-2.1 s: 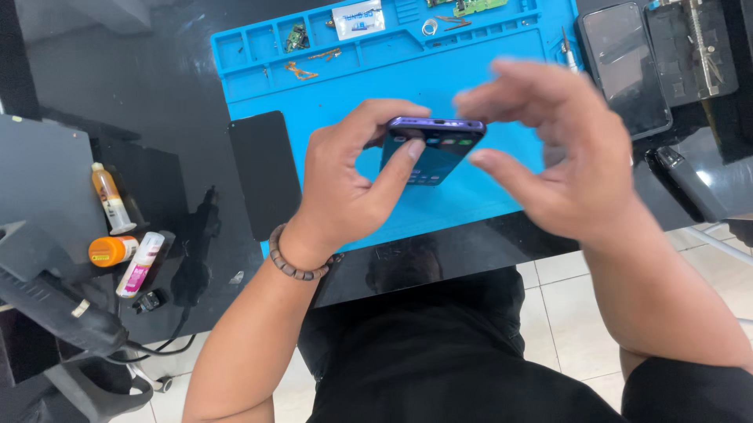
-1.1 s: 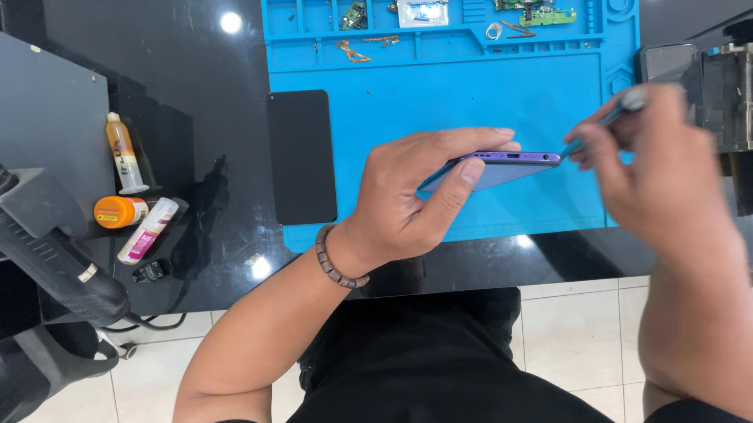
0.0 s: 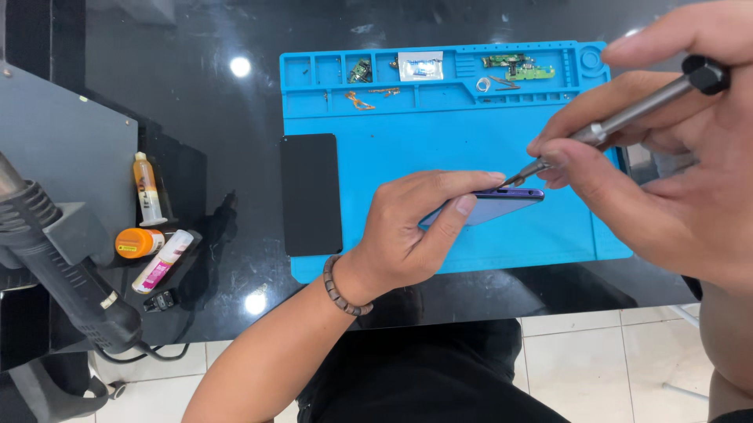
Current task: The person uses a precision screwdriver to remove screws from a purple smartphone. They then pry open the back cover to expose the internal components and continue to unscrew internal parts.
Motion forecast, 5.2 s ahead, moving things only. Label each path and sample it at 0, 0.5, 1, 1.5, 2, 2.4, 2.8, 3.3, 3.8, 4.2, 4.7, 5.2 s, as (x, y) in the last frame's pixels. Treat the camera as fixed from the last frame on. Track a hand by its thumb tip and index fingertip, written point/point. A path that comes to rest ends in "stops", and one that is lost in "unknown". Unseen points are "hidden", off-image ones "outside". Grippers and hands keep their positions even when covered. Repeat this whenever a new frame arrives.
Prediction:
silver precision screwdriver: (612, 123) (573, 142) (584, 146) (581, 136) (587, 138) (592, 140) (605, 133) (652, 107) (599, 152) (601, 165) (604, 182) (607, 200)
right hand: (545, 152)/(610, 59) (515, 172)/(539, 152) (571, 172)/(588, 102) (520, 196)/(583, 106) (521, 158)/(581, 137) (523, 172)/(590, 120) (568, 170)/(606, 89) (644, 103)/(692, 77) (597, 152)/(619, 159) (579, 172)/(550, 131) (585, 185)/(555, 133) (600, 209)/(589, 192)

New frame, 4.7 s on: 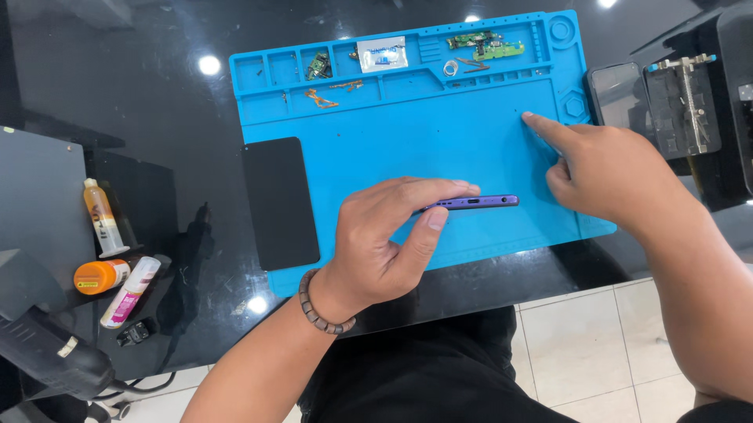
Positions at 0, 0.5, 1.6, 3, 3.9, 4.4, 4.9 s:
silver precision screwdriver: (584, 164) (587, 183) (611, 159) (588, 187) (602, 165) (599, 176) (631, 164)
left hand: (441, 212)/(467, 189) (445, 218)/(467, 194) (480, 215)/(494, 201) (478, 221)/(487, 204) stops
right hand: (565, 167)/(530, 115) (582, 192)/(569, 176) (546, 214)/(611, 142) (542, 211)/(623, 153) (538, 203)/(636, 145) (542, 200)/(641, 146) (612, 151)/(611, 142)

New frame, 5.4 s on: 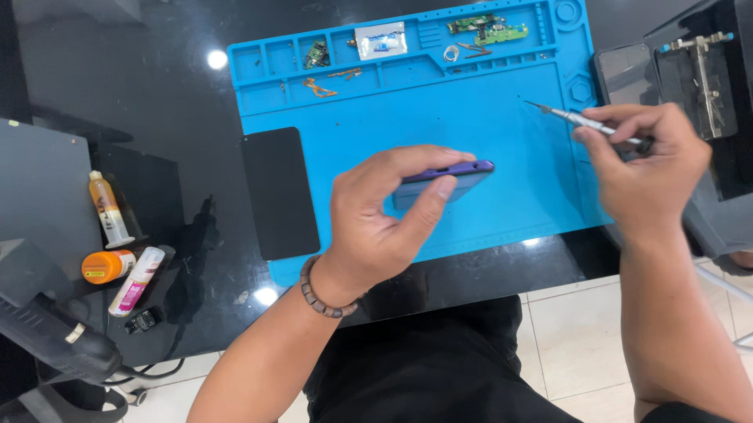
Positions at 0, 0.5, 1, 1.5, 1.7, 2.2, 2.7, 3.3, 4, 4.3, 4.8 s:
purple smartphone: (447, 179) (436, 176) (406, 153) (431, 166) (493, 189) (480, 199) (460, 207) (463, 199) stops
silver precision screwdriver: (591, 123) (583, 137) (576, 149) (569, 161) stops
left hand: (448, 181)/(459, 162) (414, 170)/(433, 147) (364, 133)/(389, 116) (371, 196)/(360, 136) (454, 268)/(456, 225) (457, 205)/(455, 145) (452, 188)/(457, 144) (438, 188)/(452, 146) stops
right hand: (578, 125)/(614, 136) (561, 152)/(533, 107) (569, 160)/(546, 123) (514, 230)/(460, 207) (530, 187)/(452, 188) (471, 243)/(464, 148) (446, 248)/(455, 154) (442, 248)/(469, 147) (441, 246)/(472, 143) stops

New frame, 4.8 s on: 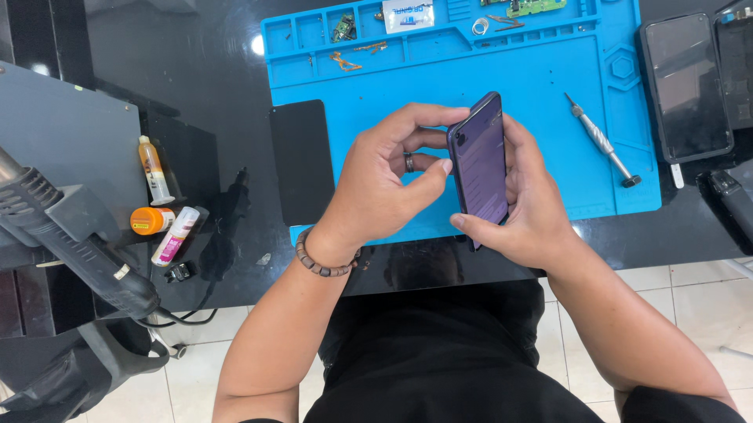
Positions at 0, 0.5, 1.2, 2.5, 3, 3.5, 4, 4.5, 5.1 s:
purple smartphone: (479, 168) (479, 166) (480, 155) (486, 144) (486, 142) (487, 140) (497, 142) (497, 142) (504, 143)
SIM card tray: hidden hidden hidden (442, 138) (436, 140) (427, 139) (305, 68) (291, 70) (289, 76)
left hand: (446, 160)/(467, 118) (446, 158)/(464, 120) (431, 150)/(453, 108) (437, 137)/(437, 145) (424, 139)/(420, 146) (412, 138)/(405, 145) (290, 69)/(292, 73) (270, 65)/(270, 76) (265, 53)/(265, 63)
right hand: (453, 218)/(496, 114) (452, 218)/(499, 116) (447, 205)/(523, 107) (459, 195)/(533, 95) (462, 193)/(527, 96) (460, 191)/(524, 92) (469, 189)/(532, 93) (469, 189)/(532, 92) (480, 186)/(525, 91)

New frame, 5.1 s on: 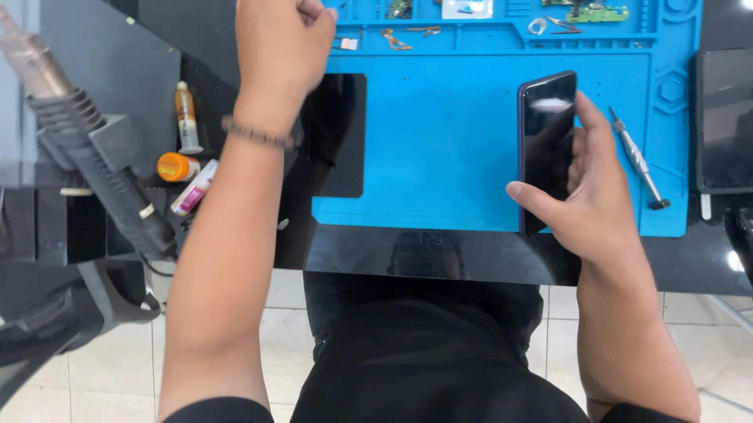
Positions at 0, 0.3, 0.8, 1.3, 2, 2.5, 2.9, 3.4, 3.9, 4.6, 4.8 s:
purple smartphone: (546, 147) (529, 148) (518, 143) (518, 141) (525, 123) (536, 98) (542, 88) (544, 97) (541, 85) (511, 146) (515, 136)
left hand: (322, 18)/(320, 28) (491, 116)/(510, 61) (489, 122)/(511, 70) (483, 117)/(512, 72) (492, 164)/(483, 176) (490, 179)/(491, 174) (482, 168)/(504, 131) (475, 156)/(507, 112) (473, 152)/(493, 101) (443, 170)/(469, 170) (442, 172)/(470, 156)
right hand: (513, 186)/(577, 98) (511, 191)/(543, 93) (492, 182)/(539, 90) (485, 180)/(544, 89) (507, 150)/(560, 74) (492, 122)/(570, 42) (501, 88)/(575, 26) (551, 72)/(583, 45) (549, 92)/(595, 52) (497, 194)/(517, 94) (494, 183)/(521, 85)

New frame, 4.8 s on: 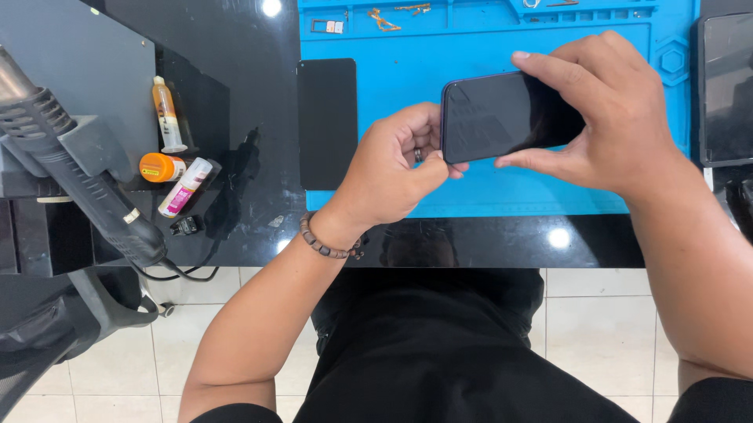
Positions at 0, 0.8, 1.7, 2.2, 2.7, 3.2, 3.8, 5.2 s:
purple smartphone: (514, 115) (507, 100) (501, 92) (521, 82) (547, 72) (561, 77) (557, 84) (510, 125)
left hand: (439, 158)/(468, 139) (442, 105)/(463, 66) (469, 128)/(482, 97) (494, 152)/(501, 139) (492, 167)/(511, 140) (487, 162)/(516, 115) (485, 156)/(517, 115) (461, 172)/(512, 95)
right hand: (494, 166)/(518, 60) (468, 150)/(545, 64) (512, 128)/(540, 60) (493, 123)/(551, 48) (502, 100)/(555, 51) (538, 83)/(557, 75) (573, 83)/(554, 63) (475, 188)/(517, 105)

